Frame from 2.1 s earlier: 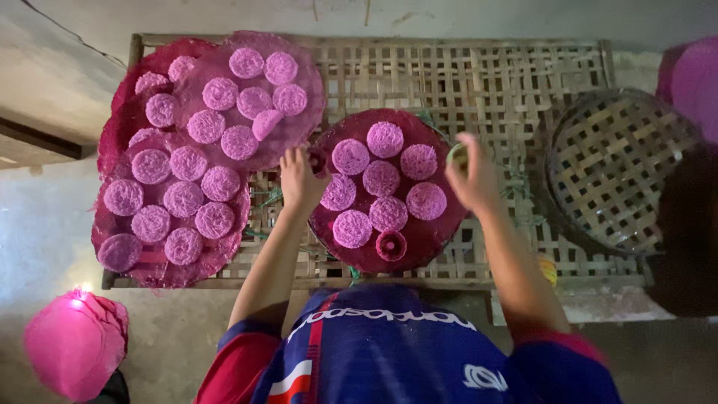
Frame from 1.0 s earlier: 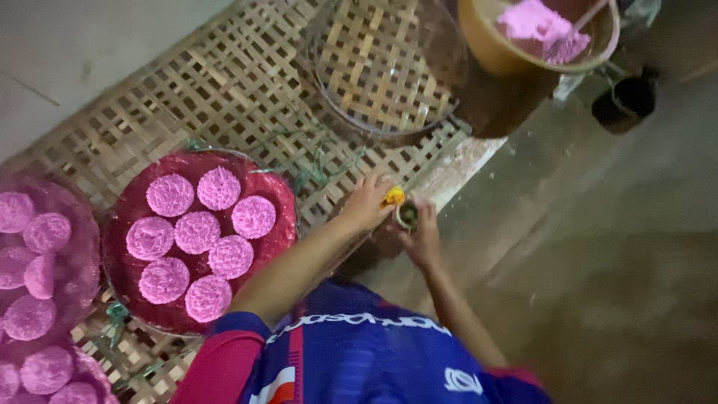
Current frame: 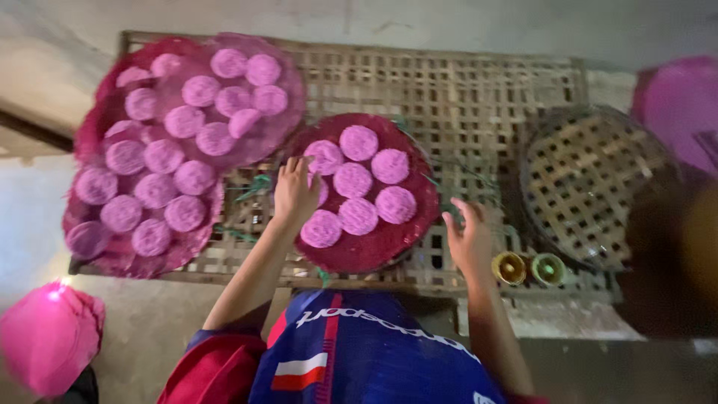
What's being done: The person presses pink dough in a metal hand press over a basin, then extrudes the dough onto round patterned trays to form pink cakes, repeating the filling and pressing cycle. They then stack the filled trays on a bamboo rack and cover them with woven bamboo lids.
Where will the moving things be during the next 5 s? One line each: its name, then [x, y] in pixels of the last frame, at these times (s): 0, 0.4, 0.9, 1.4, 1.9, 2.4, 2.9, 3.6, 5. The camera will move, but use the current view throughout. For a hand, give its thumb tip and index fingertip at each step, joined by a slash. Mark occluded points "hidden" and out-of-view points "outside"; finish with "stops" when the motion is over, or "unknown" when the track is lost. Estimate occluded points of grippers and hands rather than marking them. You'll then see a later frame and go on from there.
dark red mesh sheet with pink cakes: [357, 193] [358, 188] [353, 189] [353, 189] [360, 195] [365, 190] [355, 186] [198, 186] [199, 194]
left hand: [321, 178]/[317, 160] [298, 164]/[293, 151] [282, 148]/[277, 135] [247, 122]/[239, 114] [306, 174]/[301, 155] [317, 135]/[313, 122] [301, 141]/[299, 136] [233, 196]/[238, 193] [303, 171]/[284, 144]
right hand: [448, 215]/[458, 200] [429, 189]/[439, 187] [441, 175]/[452, 167] [441, 195]/[447, 186] [431, 201]/[446, 193] [442, 196]/[453, 197] [433, 179]/[442, 180] [423, 189]/[442, 177] [406, 157]/[423, 135]

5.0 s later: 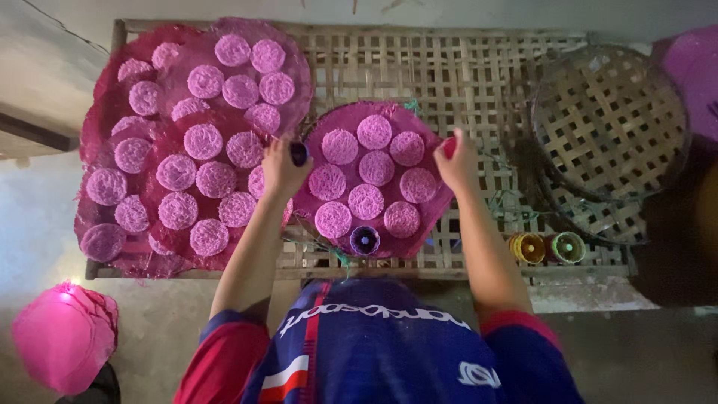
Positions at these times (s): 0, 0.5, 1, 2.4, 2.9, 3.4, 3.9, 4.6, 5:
bright pink mesh sheet with pink cakes: [372, 180] [372, 180] [372, 180] [381, 174] [393, 180] [240, 174] [234, 199] [244, 242] [244, 242]
round woven bamboo tray with green twine: hidden hidden hidden hidden [353, 166] [353, 166] [375, 182] [444, 148] [612, 67]
small dark blue plastic mold: [297, 154] [354, 224] hidden hidden hidden hidden hidden hidden hidden
small purple plastic mold: [365, 239] [378, 239] hidden [523, 245] [523, 245] [523, 245] [523, 245] hidden hidden
small pink plastic mold: [449, 148] [391, 244] [538, 257] [546, 251] stops
left hand: [315, 159]/[294, 133] [350, 238]/[350, 188] [402, 236]/[393, 186] [317, 147]/[314, 126] [333, 152]/[335, 135] [157, 165]/[149, 158] [270, 227]/[271, 216] [299, 224]/[305, 211] [376, 179]/[393, 162]
right hand: [422, 141]/[440, 117] [374, 258]/[382, 220] [513, 253]/[550, 229] [457, 169]/[465, 170] [467, 170]/[472, 173] [360, 180]/[360, 179] [444, 183]/[461, 184] [561, 147]/[562, 145] outside

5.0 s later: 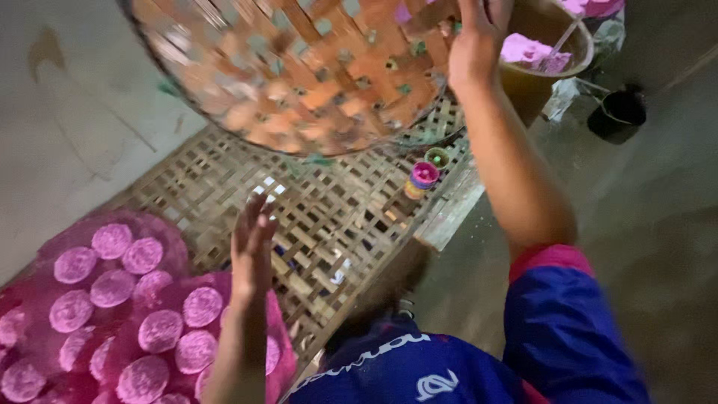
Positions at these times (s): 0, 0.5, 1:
round woven bamboo tray with green twine: [297, 39] [215, 153] [196, 197]
small green plastic mold: [438, 159] [438, 159] [423, 150]
small pink plastic mold: [424, 174] [424, 174] [421, 152]
left hand: [260, 221]/[261, 201] [208, 286]/[204, 260] [203, 342]/[171, 317]
right hand: outside [428, 135]/[426, 139] [425, 152]/[412, 141]

